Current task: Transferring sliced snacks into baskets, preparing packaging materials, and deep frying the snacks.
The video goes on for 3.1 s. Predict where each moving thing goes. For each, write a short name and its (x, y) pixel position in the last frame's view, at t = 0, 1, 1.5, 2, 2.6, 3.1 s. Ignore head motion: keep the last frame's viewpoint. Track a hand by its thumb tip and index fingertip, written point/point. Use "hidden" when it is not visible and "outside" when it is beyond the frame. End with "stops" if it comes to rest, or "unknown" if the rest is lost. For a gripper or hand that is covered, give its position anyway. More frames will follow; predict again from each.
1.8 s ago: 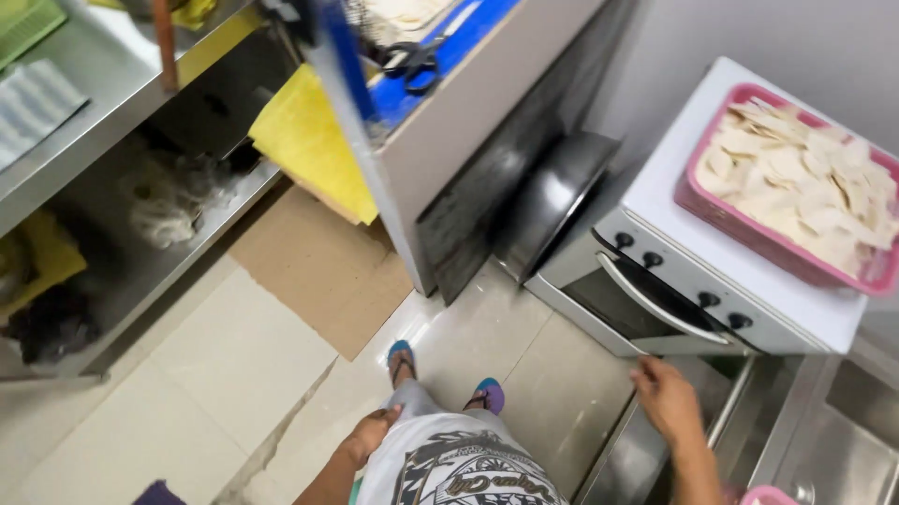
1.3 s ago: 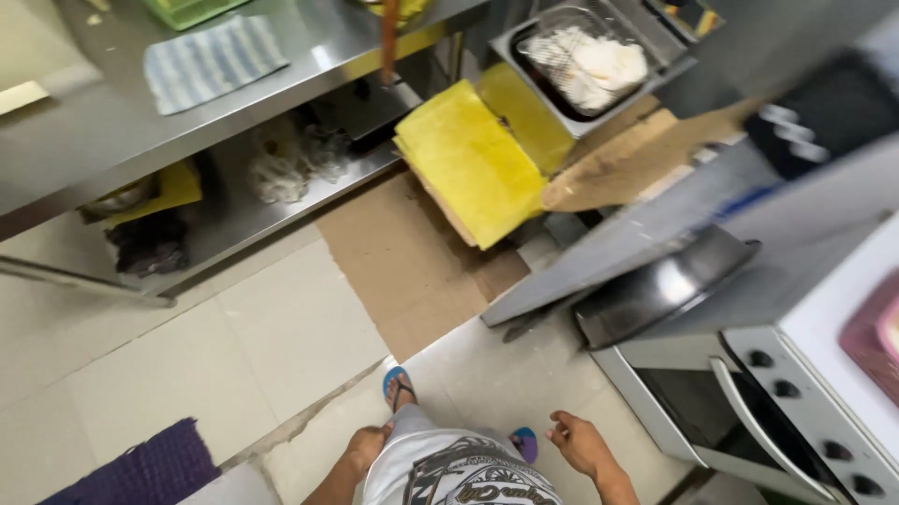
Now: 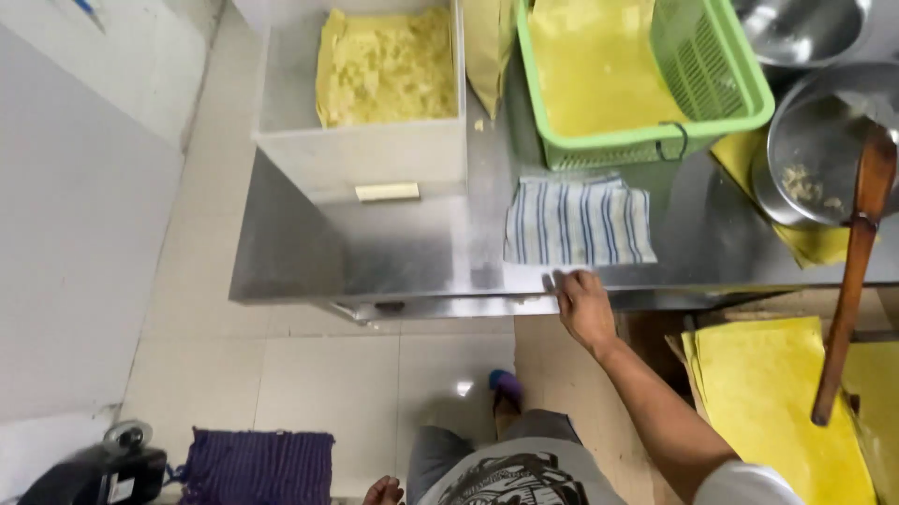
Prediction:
translucent white plastic bin: (365, 84) (383, 78) (386, 85) (375, 87) (367, 82) (385, 78)
green plastic basket: (635, 70) (635, 72) (613, 58) (620, 54) (613, 38) (613, 38)
left hand: (392, 474)/(388, 472) (331, 144)/(319, 133) (330, 134)/(315, 137) (330, 122)/(321, 130) (335, 130)/(331, 126) (320, 116)/(316, 102)
right hand: (563, 292)/(561, 283) (535, 142)/(547, 136) (510, 129)/(524, 132) (525, 124)/(536, 135) (515, 212)/(540, 196) (522, 217)/(533, 201)

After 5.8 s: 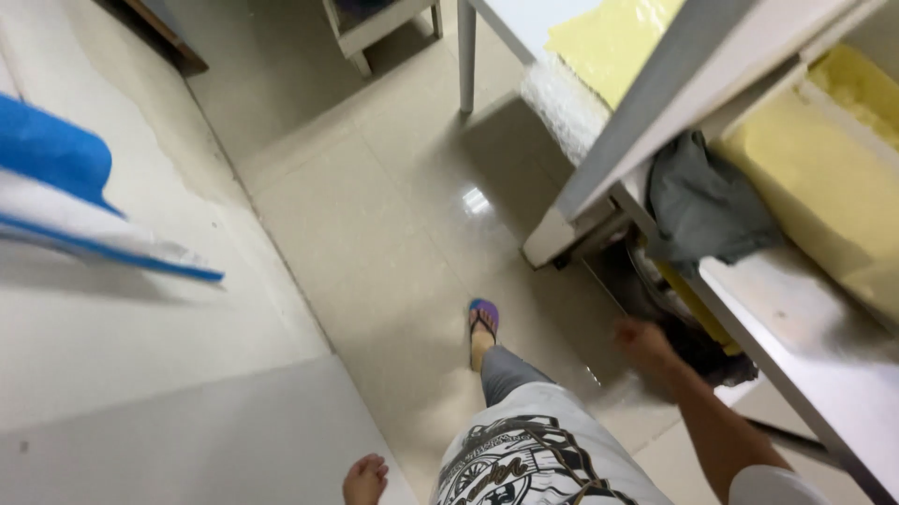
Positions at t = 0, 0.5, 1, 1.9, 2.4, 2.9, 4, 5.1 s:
plastic bag with yellow paper marked BBQ: (604, 59) (604, 59) (604, 59) (604, 59) outside outside outside outside
right hand: (618, 336)/(614, 332) (517, 215)/(517, 210) (506, 151)/(512, 152) (566, 78)/(592, 57) (656, 23)/(660, 13) outside (630, 71)/(652, 97) (616, 82)/(628, 93)

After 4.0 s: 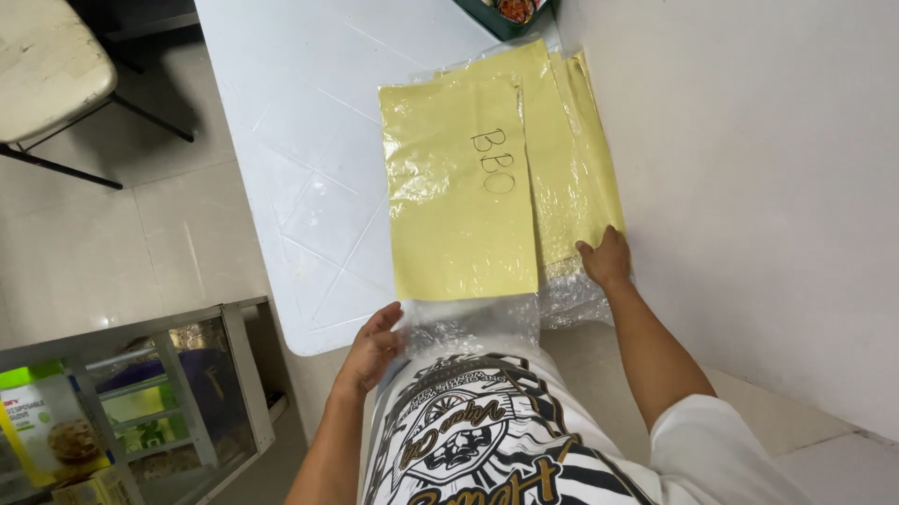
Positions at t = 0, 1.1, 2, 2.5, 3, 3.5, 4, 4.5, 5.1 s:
plastic bag with yellow paper marked BBQ: (461, 208) (365, 201) (312, 205) hidden hidden hidden hidden hidden hidden
plastic bag with yellow paper marked C: hidden (538, 180) (411, 166) (348, 229) (353, 225) (325, 247) (330, 249) (332, 255) (330, 262)
plastic bag with plain yellow paper: hidden hidden hidden (438, 151) (438, 169) (424, 177) (513, 180) (487, 166) (492, 169)
left hand: (400, 345)/(394, 305) (390, 298)/(356, 301) (382, 303)/(352, 297) (313, 301)/(334, 306) (342, 317)/(332, 317) (324, 337)/(311, 333) (336, 341)/(325, 328) (339, 350)/(329, 330) (338, 354)/(330, 334)
right hand: (575, 244)/(606, 229) (569, 254)/(583, 244) (446, 329)/(450, 326) (465, 242)/(464, 236) (481, 242)/(488, 235) (481, 229)/(491, 217) (571, 239)/(595, 212) (539, 231)/(561, 213) (538, 241)/(562, 222)

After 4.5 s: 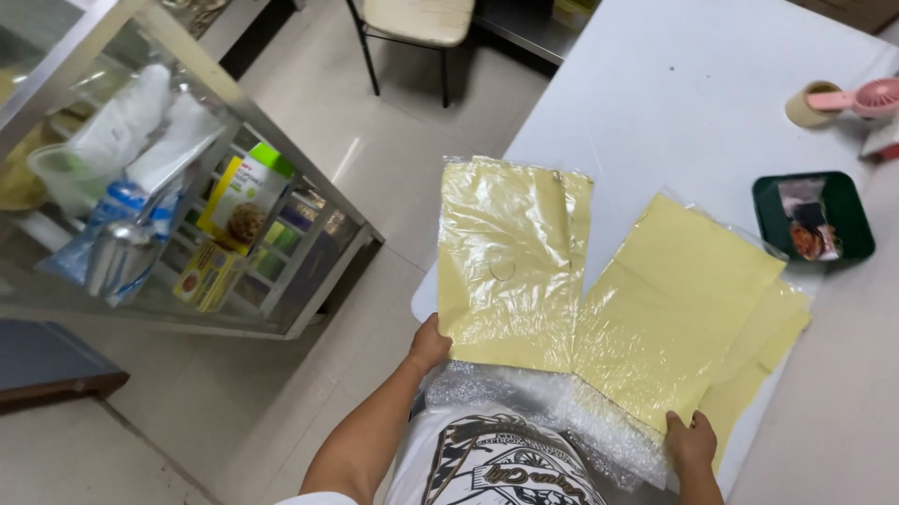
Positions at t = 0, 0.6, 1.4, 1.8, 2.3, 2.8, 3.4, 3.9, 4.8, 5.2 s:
plastic bag with yellow paper marked C: (506, 274) (501, 277) (507, 267) (549, 269) (601, 301) (683, 347) (680, 354) (630, 328) (577, 290) (622, 315)
plastic bag with plain yellow paper: (667, 323) (666, 327) (670, 338) (679, 365) (718, 362) hidden hidden (738, 381) (689, 338) (729, 345)
left hand: (446, 339)/(448, 317) (443, 342)/(446, 321) (475, 331)/(467, 313) (499, 318)/(500, 291) (567, 348)/(591, 327) (580, 369)/(579, 341) (593, 375)/(576, 349) (538, 370)/(533, 349) (505, 355)/(503, 335) (534, 352)/(536, 330)
right hand: (672, 410)/(699, 415) (660, 416)/(690, 421) (707, 425)/(724, 417) (691, 452)/(720, 453) (640, 360)/(621, 345) (739, 430)/(739, 428) (723, 417)/(737, 420) (695, 427)/(705, 429) (671, 411)/(686, 404) (668, 382)/(663, 384)

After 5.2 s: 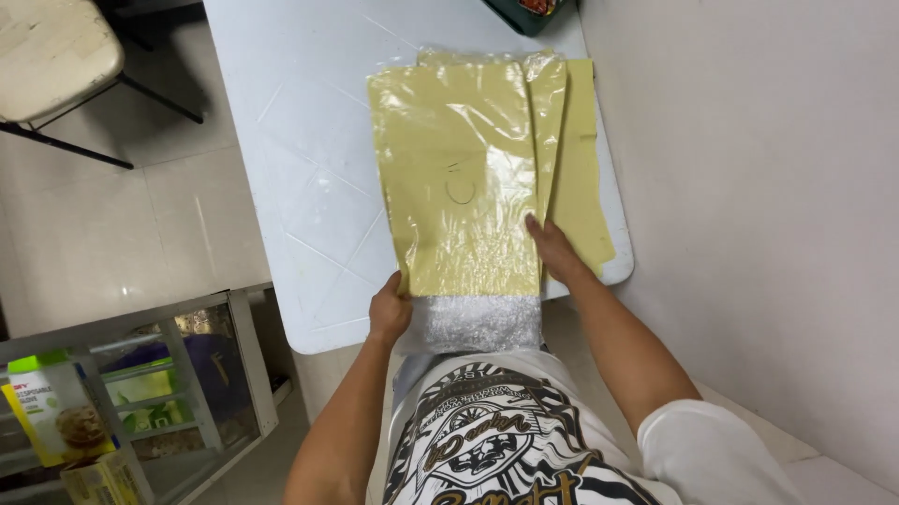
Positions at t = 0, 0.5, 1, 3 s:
plastic bag with yellow paper marked C: (458, 194) (540, 186) (531, 176) (531, 176)
left hand: (410, 294)/(401, 273) (468, 309)/(454, 295) (403, 379)/(405, 392) outside/(519, 504)
right hand: (524, 221)/(529, 220) (593, 225)/(617, 196) (477, 311)/(460, 285) outside

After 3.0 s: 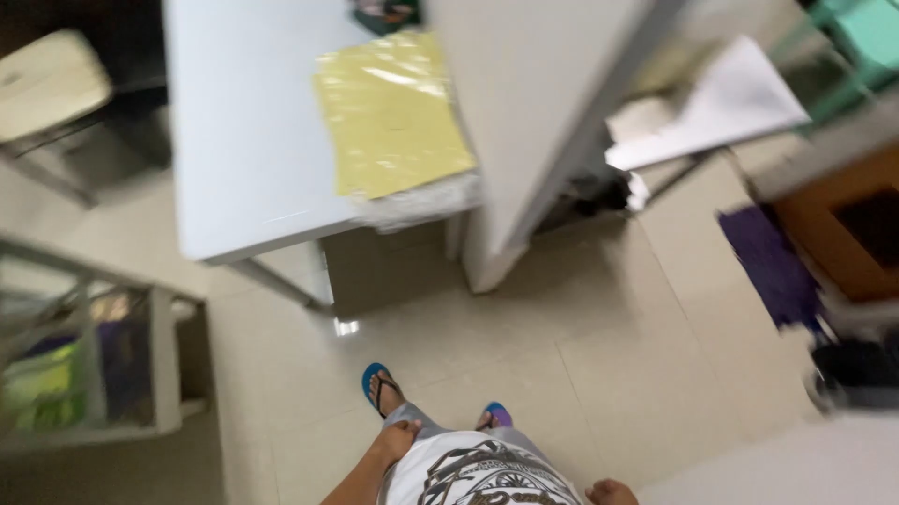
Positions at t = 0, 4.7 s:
left hand: (423, 416)/(414, 425) outside
right hand: (581, 490)/(592, 488) (861, 46)/(858, 48)

